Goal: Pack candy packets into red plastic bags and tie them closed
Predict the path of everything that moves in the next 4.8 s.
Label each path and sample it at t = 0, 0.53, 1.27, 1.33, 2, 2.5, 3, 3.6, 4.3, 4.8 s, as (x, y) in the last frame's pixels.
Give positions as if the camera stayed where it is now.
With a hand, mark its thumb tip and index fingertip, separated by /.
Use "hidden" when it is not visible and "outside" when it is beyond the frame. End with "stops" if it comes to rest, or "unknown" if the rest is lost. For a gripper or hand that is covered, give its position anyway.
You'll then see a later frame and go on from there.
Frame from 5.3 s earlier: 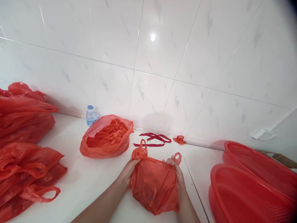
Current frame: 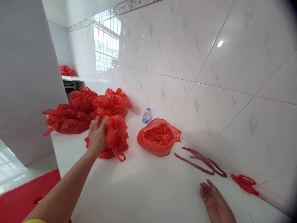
open red bag holding spare bags: (159, 137) (159, 137) (159, 138) (158, 138) (158, 140) (159, 144) (161, 148) (161, 153) (167, 146) (166, 144)
empty red plastic bag: hidden hidden hidden hidden hidden hidden hidden (167, 133) (180, 119) (194, 190)
right hand: (213, 186)/(208, 180) (212, 185)/(207, 179) (213, 185)/(208, 178) (214, 185)/(208, 178) (216, 185)/(208, 178) (215, 185)/(208, 178) (185, 173)/(197, 164) (169, 167)/(168, 166) (168, 167)/(176, 153) (228, 205)/(215, 199)

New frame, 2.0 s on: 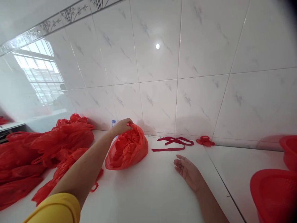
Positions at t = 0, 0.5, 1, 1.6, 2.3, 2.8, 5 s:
open red bag holding spare bags: (127, 149) (129, 152) (131, 155) (127, 161) (132, 150) (130, 149) (130, 149)
empty red plastic bag: hidden hidden hidden (127, 138) (121, 124) (162, 176) hidden
right hand: (182, 159)/(178, 156) (182, 159)/(178, 156) (157, 165)/(164, 151) (145, 168)/(143, 167) (143, 169)/(144, 152) (192, 169)/(186, 171) unknown

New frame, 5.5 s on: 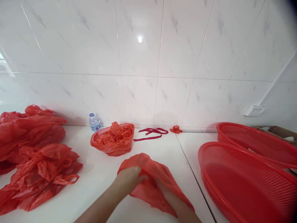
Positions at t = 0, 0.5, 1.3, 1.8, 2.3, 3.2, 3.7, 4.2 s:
open red bag holding spare bags: (113, 139) (113, 139) (113, 139) (113, 139) (112, 137) (114, 133) stops
empty red plastic bag: (153, 181) (153, 181) (158, 188) (154, 179) (155, 175) (148, 165) (151, 173) (148, 176)
right hand: (161, 182)/(156, 180) (164, 170)/(163, 176) (162, 168)/(160, 165) (163, 165)/(163, 169) (163, 166)/(162, 167) unknown

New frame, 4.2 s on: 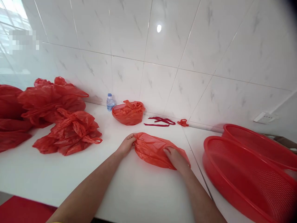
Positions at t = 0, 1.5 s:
empty red plastic bag: (158, 151) (159, 163)
left hand: (139, 139)/(141, 137) (144, 157)/(147, 155)
right hand: (166, 149)/(164, 152) (157, 160)/(153, 149)

